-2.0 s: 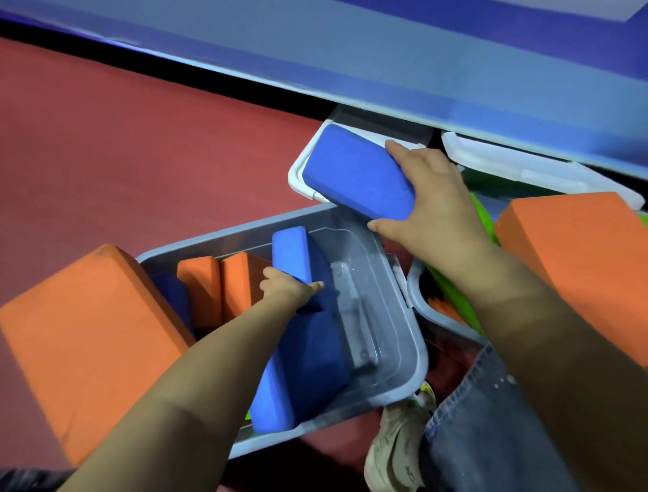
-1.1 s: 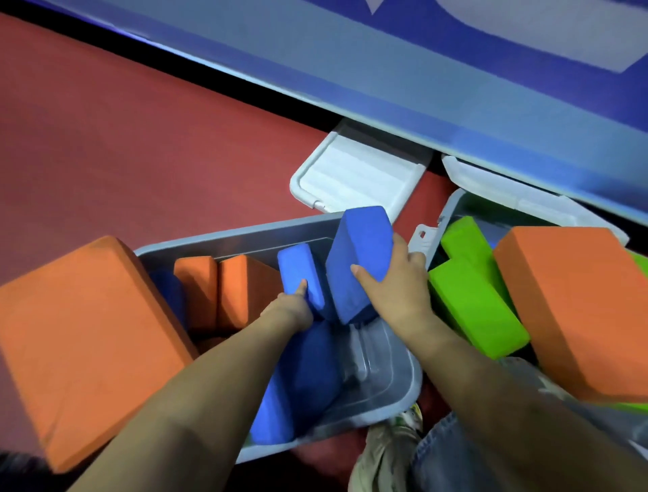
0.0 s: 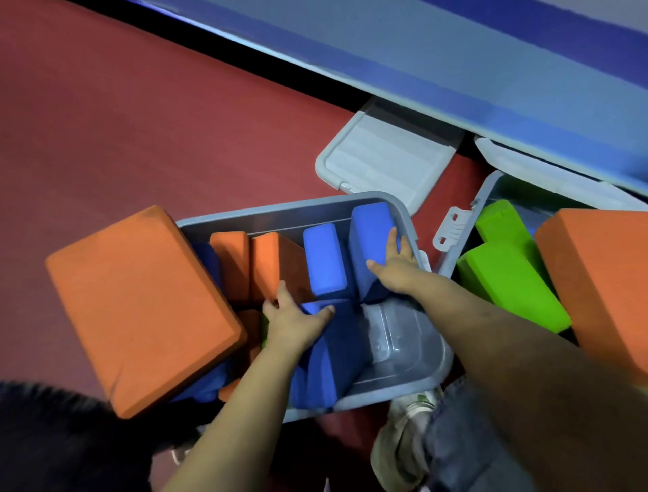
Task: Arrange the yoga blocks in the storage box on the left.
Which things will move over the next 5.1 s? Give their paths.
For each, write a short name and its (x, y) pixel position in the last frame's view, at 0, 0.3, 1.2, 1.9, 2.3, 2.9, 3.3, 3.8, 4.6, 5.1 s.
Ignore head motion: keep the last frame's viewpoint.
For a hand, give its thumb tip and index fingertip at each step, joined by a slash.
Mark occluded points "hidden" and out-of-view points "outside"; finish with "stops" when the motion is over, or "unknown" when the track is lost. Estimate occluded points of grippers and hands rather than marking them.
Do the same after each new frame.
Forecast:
blue yoga block: (373, 243) (381, 250) (381, 250) (374, 233) (359, 248) stops
blue yoga block: (332, 353) (325, 350) (382, 331) (391, 324) (405, 323) (398, 327) (390, 328) (387, 329) (376, 332) (381, 340)
orange yoga block: (276, 266) (276, 266) (276, 266) (276, 266) (276, 266) (276, 266) (276, 267) (276, 264) (286, 259) (294, 261)
left hand: (330, 308)/(283, 285) (341, 336)/(286, 289) (364, 254)/(361, 276) (381, 243)/(372, 256) (364, 264)/(356, 260) (317, 298)/(313, 297) (293, 297)/(275, 286) (301, 295)/(273, 286) (291, 279)/(262, 276) (301, 300)/(280, 274)
right hand: (370, 260)/(394, 229) (372, 288)/(389, 258) (374, 360)/(398, 274) (411, 358)/(409, 266) (395, 350)/(432, 275) (381, 352)/(423, 282) (375, 353)/(414, 288) (374, 344)/(396, 309) (354, 328)/(371, 291) (361, 290)/(365, 262)

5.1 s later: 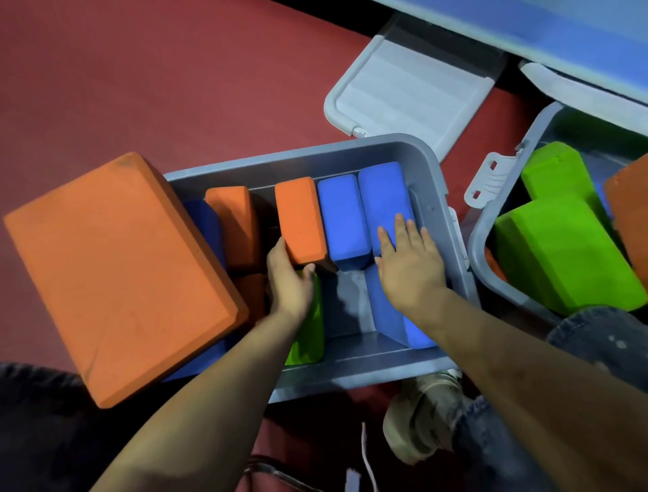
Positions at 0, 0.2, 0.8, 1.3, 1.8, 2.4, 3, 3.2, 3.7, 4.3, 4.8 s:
blue yoga block: (386, 200) (391, 198) (391, 190) (396, 191) (389, 212) stops
orange yoga block: (301, 220) (305, 217) (307, 213) (317, 216) (304, 221) (308, 227) stops
orange yoga block: (124, 276) (124, 276) (124, 276) (124, 276) (124, 276) (120, 275) (145, 259) (230, 240) (411, 302) (357, 299) (344, 304)
green yoga block: (309, 330) (309, 330) (309, 330) (309, 330) (309, 330) (309, 330) (309, 330) (309, 330) (309, 330) (309, 330) (297, 323)
left hand: (310, 264)/(285, 235) (305, 267)/(284, 233) (329, 240)/(275, 224) (334, 247)/(297, 229) (291, 281)/(308, 244) (114, 328)/(79, 285) (61, 325)/(123, 284) (86, 314)/(165, 283) (192, 297)/(227, 299) (211, 279)/(234, 277) (287, 315)/(286, 286)
right hand: (379, 253)/(384, 220) (384, 251)/(400, 217) (378, 257)/(381, 194) (362, 264)/(361, 208) (339, 251)/(350, 240) (131, 341)/(206, 321) (153, 303)/(238, 277) (271, 252)/(349, 233) (430, 298)/(499, 227) (344, 312)/(394, 256) (346, 335)/(352, 285)

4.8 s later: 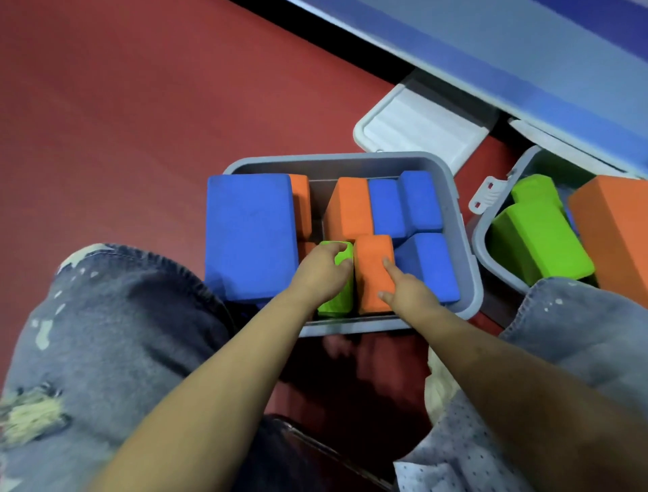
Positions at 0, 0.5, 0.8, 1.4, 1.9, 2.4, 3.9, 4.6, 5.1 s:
orange yoga block: (300, 205) (300, 205) (300, 205) (300, 205) (294, 202) (259, 205) (255, 203) (254, 203) (259, 190)
blue yoga block: (251, 236) (254, 236) (256, 240) (412, 161) (455, 132) (437, 146) (315, 191) (310, 209) (310, 215)
left hand: (349, 257)/(344, 242) (238, 232)/(187, 218) (235, 247)/(219, 248) (307, 256)/(293, 248) (348, 224)/(354, 201) (324, 225)/(315, 215) (287, 187)/(302, 206) (305, 218)/(305, 198) (269, 209)/(257, 188)
right hand: (378, 291)/(384, 256) (351, 280)/(373, 269) (265, 264)/(275, 257) (410, 184)/(441, 139) (462, 161)/(486, 114) (457, 159)/(483, 112) (321, 155)/(353, 118) (315, 246)/(309, 222) (342, 232)/(341, 206)

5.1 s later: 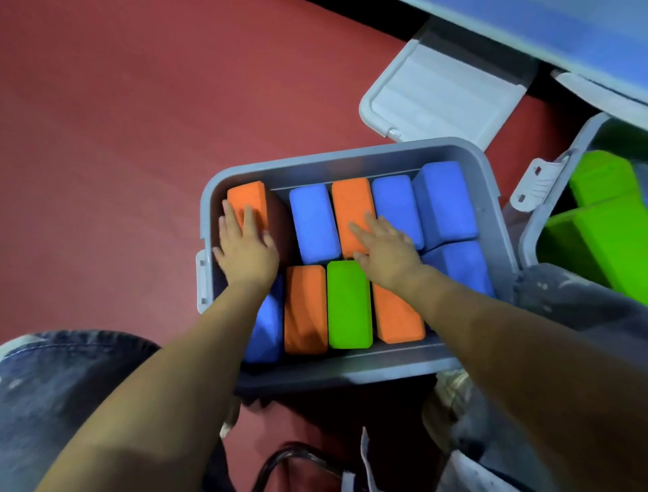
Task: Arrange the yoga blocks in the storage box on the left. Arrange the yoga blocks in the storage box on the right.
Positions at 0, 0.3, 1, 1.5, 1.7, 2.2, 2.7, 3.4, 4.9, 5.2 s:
blue yoga block: (444, 203) (444, 203) (444, 203) (444, 203) (444, 203) (444, 203) (444, 203) (442, 188) (423, 169) (423, 169)
blue yoga block: (397, 209) (397, 209) (397, 209) (397, 209) (397, 209) (397, 209) (397, 209) (394, 184) (384, 170) (384, 170)
blue yoga block: (462, 268) (462, 280) (448, 285) (443, 291) (443, 289) (455, 299) (455, 299) (417, 269) (414, 243) (414, 243)
orange yoga block: (354, 213) (354, 213) (354, 213) (354, 213) (354, 213) (354, 213) (354, 213) (353, 181) (347, 166) (347, 166)
orange yoga block: (250, 208) (265, 217) (273, 233) (273, 233) (273, 233) (273, 233) (273, 233) (270, 174) (265, 164) (265, 164)
orange yoga block: (398, 311) (398, 311) (398, 311) (398, 311) (398, 311) (398, 311) (398, 311) (370, 263) (383, 235) (383, 235)
blue yoga block: (315, 223) (315, 223) (315, 223) (315, 223) (315, 223) (315, 223) (315, 223) (312, 177) (308, 164) (308, 164)
green yoga block: (349, 304) (349, 304) (349, 304) (349, 304) (349, 304) (349, 304) (349, 304) (330, 261) (323, 228) (323, 228)
orange yoga block: (306, 309) (306, 309) (306, 309) (318, 318) (318, 316) (320, 307) (320, 307) (289, 253) (284, 233) (284, 233)
blue yoga block: (265, 327) (265, 327) (266, 347) (281, 332) (279, 321) (274, 317) (274, 317) (249, 252) (247, 231) (247, 231)
gray plastic storage box: (356, 266) (356, 266) (356, 266) (356, 266) (356, 266) (356, 266) (358, 267) (336, 216) (300, 184) (300, 184)
gray plastic storage box: (592, 213) (592, 213) (592, 213) (592, 213) (592, 213) (592, 213) (592, 213) (592, 213) (592, 213) outside
left hand: (263, 232)/(248, 206) (295, 246)/(274, 219) (302, 268)/(266, 238) (308, 345)/(245, 305) (323, 345)/(247, 307) (329, 328)/(309, 283) (342, 411)/(328, 342) (252, 304)/(266, 295) outside (578, 291)/(590, 316)
right hand: (355, 252)/(351, 219) (402, 268)/(406, 242) (444, 284)/(466, 249) (429, 318)/(470, 270) (424, 328)/(466, 275) (338, 365)/(327, 339) (399, 378)/(400, 351) (383, 320)/(383, 312) outside outside

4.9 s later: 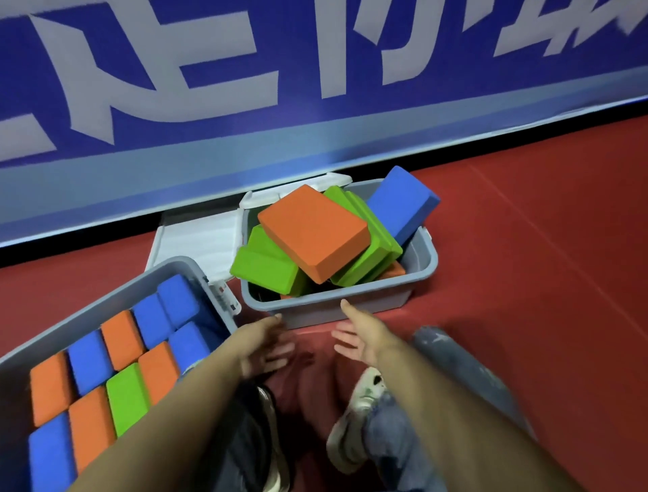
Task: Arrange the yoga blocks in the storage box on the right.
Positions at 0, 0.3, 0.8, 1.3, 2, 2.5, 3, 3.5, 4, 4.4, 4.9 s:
gray plastic storage box: (339, 259) (336, 253) (339, 254) (348, 296) (359, 319) stops
orange yoga block: (314, 231) (314, 231) (312, 231) (325, 287) (342, 321) (338, 323) (330, 322) (317, 265) (310, 249) (342, 261) (345, 256)
green yoga block: (267, 270) (267, 270) (265, 272) (263, 332) (275, 373) (278, 375) (279, 392) (272, 388) (288, 371) (295, 367) (286, 347)
green yoga block: (265, 241) (265, 241) (264, 246) (264, 290) (271, 313) (292, 314) stops
green yoga block: (359, 243) (359, 243) (359, 238) (377, 291) (386, 301) (366, 326) stops
left hand: (282, 317)/(289, 326) (271, 299)/(296, 303) (251, 292)/(283, 293) (244, 366)/(285, 362) (265, 405)/(300, 401) (238, 357)/(261, 359) (249, 334)/(260, 339) (227, 345)/(240, 358) (263, 325)/(239, 351) (288, 336)/(258, 334) (278, 314)/(254, 303)
right hand: (338, 301)/(338, 308) (388, 283)/(374, 295) (389, 277)/(370, 282) (407, 339)/(377, 354) (418, 360)/(394, 378) (393, 343)/(359, 364) (318, 357)/(380, 322) (327, 321)/(325, 238) (330, 304)/(321, 242) (375, 319)/(393, 256) (391, 309)/(390, 256)

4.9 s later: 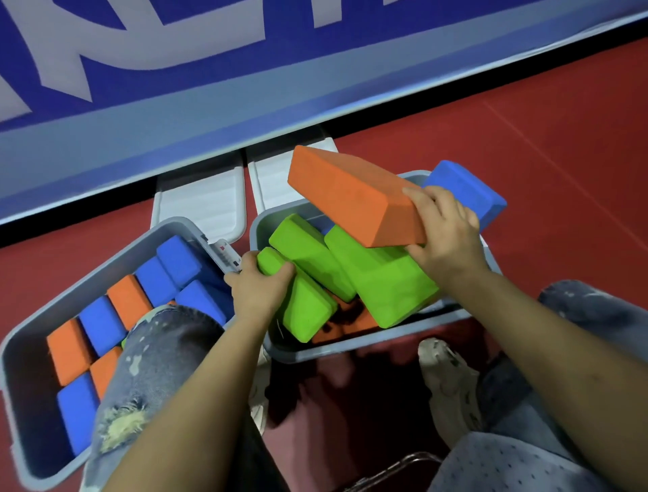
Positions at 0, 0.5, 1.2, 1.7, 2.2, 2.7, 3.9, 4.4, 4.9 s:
orange yoga block: (354, 198) (385, 227) (399, 206) stops
green yoga block: (299, 296) (294, 307) (287, 304) (279, 303) (247, 282) (236, 274) (260, 251) (259, 242) (258, 235)
green yoga block: (313, 255) (313, 255) (313, 255) (313, 255) (303, 254) (315, 260) (277, 205) (285, 213) (286, 211)
green yoga block: (383, 277) (383, 277) (383, 277) (383, 277) (383, 277) (383, 277) (383, 277) (383, 277) (364, 280)
left hand: (288, 262)/(261, 254) (289, 275)/(262, 262) (275, 273)/(247, 263) (265, 278)/(237, 267) (254, 240)/(233, 221) (220, 220)/(207, 213) (260, 216)/(234, 207) (250, 215)/(228, 213) (245, 206)/(247, 246)
right hand: (408, 247)/(405, 190) (452, 277)/(427, 233) (420, 250)/(450, 222) (386, 245)/(387, 200) (312, 259)/(308, 227) (280, 249)/(281, 225) (290, 256)/(293, 226) (291, 241)/(289, 217) (315, 237)/(311, 189)

